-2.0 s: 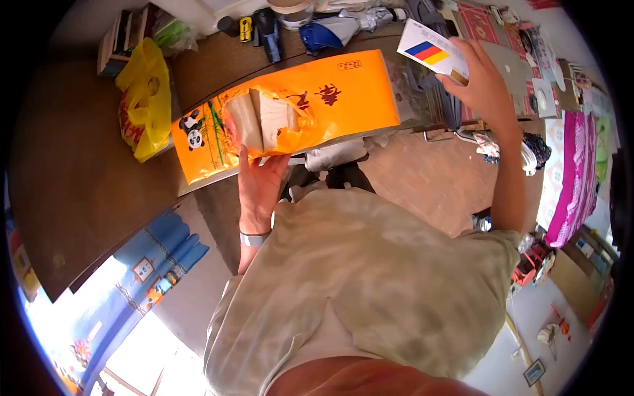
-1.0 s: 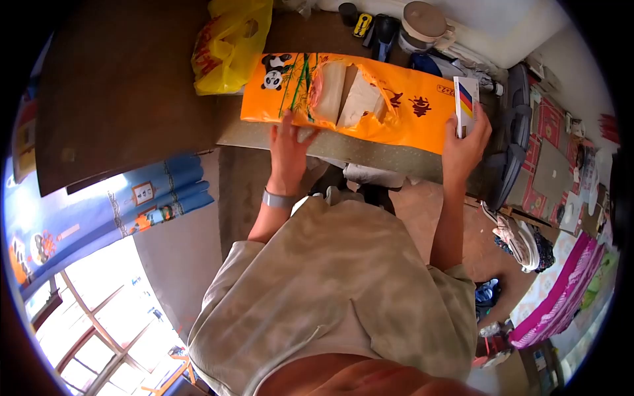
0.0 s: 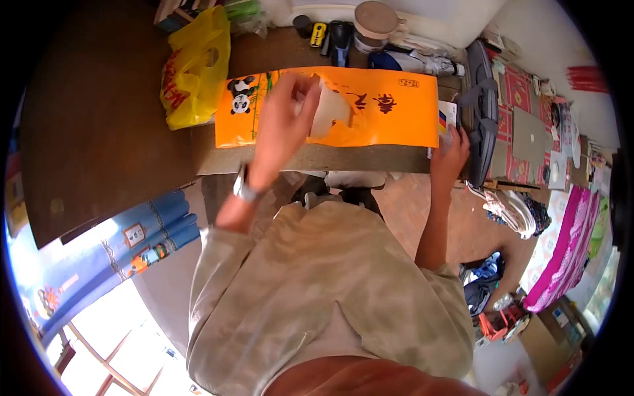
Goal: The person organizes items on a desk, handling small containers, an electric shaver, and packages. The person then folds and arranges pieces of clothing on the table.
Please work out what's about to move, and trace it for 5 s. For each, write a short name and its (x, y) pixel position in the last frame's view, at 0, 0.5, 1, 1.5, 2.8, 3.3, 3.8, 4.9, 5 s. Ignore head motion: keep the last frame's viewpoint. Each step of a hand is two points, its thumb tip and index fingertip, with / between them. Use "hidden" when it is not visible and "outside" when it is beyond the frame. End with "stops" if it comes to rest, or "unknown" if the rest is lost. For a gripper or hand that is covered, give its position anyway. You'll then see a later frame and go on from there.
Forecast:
white box with colored stripes: (446, 121) (436, 142) stops
clear mug with beige lid: (373, 26) (374, 22) outside (174, 129) (194, 155) stops
black and blue electric shaver: (340, 42) (343, 30) (337, 3) (185, 168) (187, 163) (196, 177) stops
small black cylindrical container: (302, 26) (302, 26) (302, 26) (302, 26) (302, 26) (302, 26) (302, 26) (349, 30) (357, 34)
slim gray metal bar: (326, 43) (326, 43) (326, 43) (326, 43) (326, 43) (326, 43) hidden (364, 9) (365, 15)
left hand: (319, 90)/(313, 90) (353, 54)/(329, 36) (353, 30)/(321, 14) (196, 179)/(178, 174) (198, 171)/(187, 163) (238, 172)/(233, 166) (277, 69)/(277, 58) (345, 6)/(351, 9) (353, 8)/(363, 9)
right hand: (443, 138)/(452, 126) (374, 34)/(384, 1) (371, 4)/outside (160, 161)/(119, 123) (197, 170)/(165, 154) (337, 49)/(324, 27) (340, 42)/(314, 36) (350, 3)/(363, 17) (358, 2)/(366, 16)

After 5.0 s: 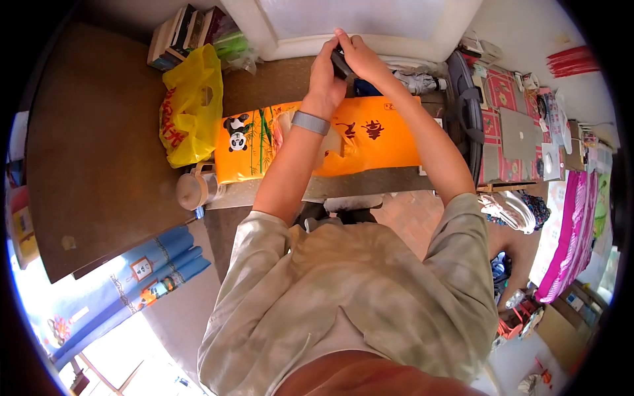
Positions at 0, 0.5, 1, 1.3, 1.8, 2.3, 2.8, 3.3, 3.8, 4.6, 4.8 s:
orange toilet paper package: (332, 139) (332, 139) (332, 139) (332, 139) (332, 139) (314, 116) (312, 102) (308, 91) stops
small black cylindrical container: (339, 65) (339, 80) (297, 209) (300, 209) (314, 189) (331, 177) (271, 162) (265, 151) (263, 173) (257, 159) (262, 161)
yellow and black utility knife: hidden (330, 55) (306, 187) (306, 188) (319, 167) (336, 158) (277, 151) (271, 135) (266, 156) (258, 143) (260, 144)
slim gray metal bar: (345, 44) (351, 77) (315, 213) (317, 210) (332, 187) (351, 178) (294, 170) hidden hidden hidden hidden
blue and silver folded umbrella: (406, 83) (406, 83) (383, 76) (384, 75) (381, 57) (440, 113) (423, 118) (420, 113) (358, 135) (357, 138) (355, 139)
left hand: (333, 40)/(342, 39) (333, 55)/(341, 56) (304, 196)/(310, 171) (304, 194)/(307, 174) (314, 170)/(322, 161) (341, 162)/(342, 154) (286, 155)/(274, 147) (286, 144)/(263, 130) (280, 159)/(252, 150) (274, 147)/(253, 138) (278, 149)/(258, 140)
right hand: (336, 33)/(346, 44) (350, 49)/(340, 48) (401, 83)/(388, 54) (400, 85)/(390, 58) (401, 66)/(395, 46) (437, 127)/(435, 107) (420, 126)/(418, 111) (412, 122)/(420, 105) (370, 151)/(362, 123) (369, 148)/(354, 123) (371, 153)/(362, 130)

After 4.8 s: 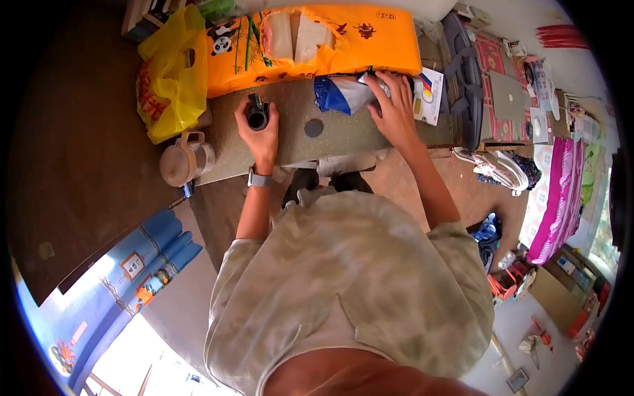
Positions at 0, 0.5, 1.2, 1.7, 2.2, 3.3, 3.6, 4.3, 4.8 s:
small black cylindrical container: (258, 119) (261, 121) (261, 122) (250, 132) (235, 147) (236, 141) (234, 125) (248, 135) (257, 139)
round dark gray lid: (313, 128) (313, 128) hidden hidden hidden hidden hidden (303, 129) (266, 125)
yellow and black utility knife: (255, 101) (260, 104) (265, 105) (243, 106) (214, 110) (220, 104) stops
left hand: (275, 106)/(252, 97) (277, 109)/(255, 103) (277, 117)/(258, 103) (264, 128)/(238, 111) (248, 139)/(225, 138) (249, 137)/(230, 132) (248, 122)/(229, 113) (262, 135)/(245, 123) (271, 142)/(254, 126)
right hand: (375, 105)/(368, 80) (348, 124)/(337, 112) (261, 122)/(261, 99) (243, 115)/(242, 96) (217, 114)/(214, 102) (244, 104)/(241, 91) (255, 98)/(251, 90) (305, 136)/(297, 119) (271, 126)/(259, 115)

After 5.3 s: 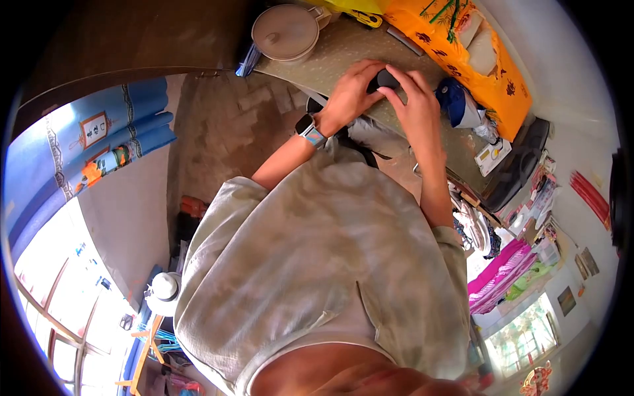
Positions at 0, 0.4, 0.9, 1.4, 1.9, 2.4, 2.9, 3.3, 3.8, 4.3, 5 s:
white box with colored stripes: (492, 156) (492, 156) (492, 156) (492, 156) (497, 155) (496, 174) (512, 174) (519, 160) (523, 169) (519, 140) (521, 136)
small black cylindrical container: (377, 83) (389, 68) (386, 45) (390, 46) (387, 39) stops
round dark gray lid: (387, 78) (396, 63) (394, 40) (400, 41) (394, 35) stops
blue and silver folded umbrella: (466, 109) (466, 109) (466, 109) (466, 109) (466, 109) (473, 121) (492, 148) (509, 127) (510, 130) (459, 174) (509, 167)
left hand: (384, 92)/(386, 66) (394, 78)/(397, 54) (400, 57)/(383, 32) (402, 57)/(390, 34) (402, 54)/(385, 30) (451, 124)/(479, 106) (481, 182)/(476, 158) (504, 152)/(495, 136) (500, 159)/(494, 132) (431, 200)/(445, 175) (491, 188)/(493, 167)
right hand: (383, 91)/(391, 69) (383, 70)/(410, 60) (408, 54)/(411, 47) (436, 111)/(438, 106) (482, 158)/(499, 164) (483, 182)/(501, 188) (501, 183)/(513, 188) (511, 168)/(520, 171) (514, 177)/(522, 179) (509, 145)/(517, 145) (491, 134)/(510, 132)

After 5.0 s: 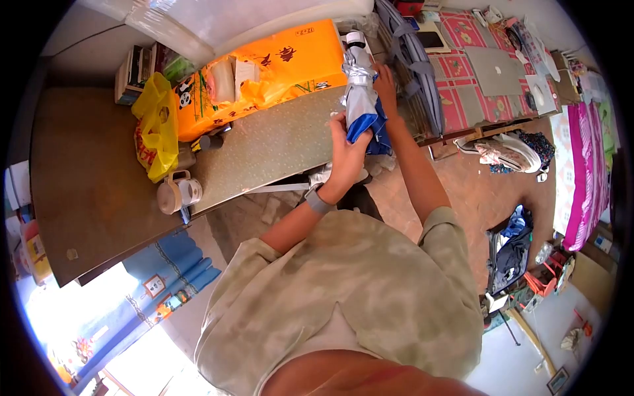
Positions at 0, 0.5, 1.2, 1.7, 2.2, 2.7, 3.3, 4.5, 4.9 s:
clear mug with beige lid: (178, 193) (178, 193) (178, 193) (178, 193) (180, 199) (317, 118) (365, 80) (363, 88) (363, 88)
black and blue electric shaver: (185, 216) (185, 216) (185, 216) (185, 216) (185, 216) (185, 216) (185, 216) (176, 191) (176, 193)
small black cylindrical container: (210, 142) (210, 142) (210, 142) (210, 142) (210, 142) (210, 142) (210, 142) (213, 140) (197, 169)
round dark gray lid: (205, 142) (205, 142) (205, 142) (205, 142) (205, 142) (205, 142) (205, 142) (205, 144) (188, 173)
blue and silver folded umbrella: (361, 91) (380, 62) (385, 50) stops
left hand: (368, 128)/(350, 112) (391, 87)/(370, 76) (405, 96)/(368, 65) (185, 202)/(165, 219) (188, 205)/(165, 202) (317, 148)/(293, 111) (361, 104)/(337, 69) (185, 199)/(168, 196) (183, 200)/(168, 198)
right hand: (368, 78)/(368, 56) (370, 106)/(371, 86) (388, 118)/(392, 108) (197, 195)/(184, 177) (188, 195)/(172, 177) (326, 136)/(343, 103) (359, 96)/(392, 72) (209, 153)/(208, 135) (193, 179)/(188, 161)

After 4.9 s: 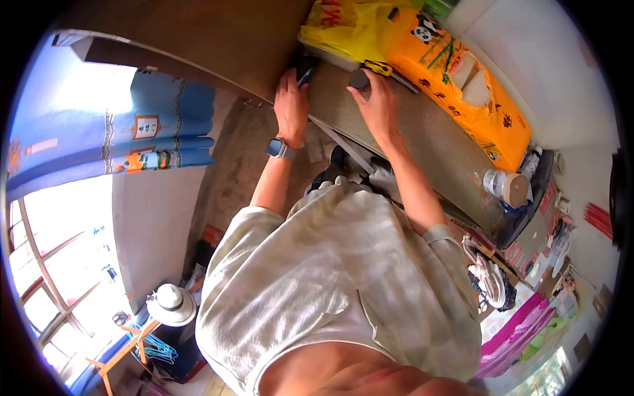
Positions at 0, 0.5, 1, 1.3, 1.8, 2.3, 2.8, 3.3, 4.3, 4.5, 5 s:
black and blue electric shaver: (304, 71) (302, 66) (303, 65) (303, 64) (304, 85) (304, 85) (304, 85) (304, 85) hidden hidden hidden
small black cylindrical container: (360, 82) (326, 71) (330, 70) (328, 70) (328, 70) (328, 70) hidden hidden hidden hidden hidden
round dark gray lid: (359, 79) (321, 67) (325, 67) (328, 67) hidden hidden hidden hidden hidden hidden hidden
dark floral garment: (507, 293) (507, 293) (507, 293) (507, 293) (507, 293) (507, 293) (507, 293) (507, 293) (510, 298) (512, 312) (501, 335)
left hand: (305, 86)/(294, 68) (303, 89)/(294, 72) (302, 94)/(298, 74) (303, 92)/(301, 75) (368, 170)/(367, 166) (417, 239)/(419, 234) (424, 293)/(424, 289) (461, 319)/(460, 317) (515, 290)/(515, 283) (511, 315)/(513, 309) (495, 350)/(496, 345)
right hand: (352, 87)/(368, 71) (318, 76)/(326, 57) (321, 79)/(322, 57) (335, 95)/(344, 76) (413, 214)/(414, 216) (438, 392)/(453, 389) outside (465, 360)/(463, 357) (519, 303)/(518, 301) (517, 316)/(515, 315) (500, 343)/(502, 339)

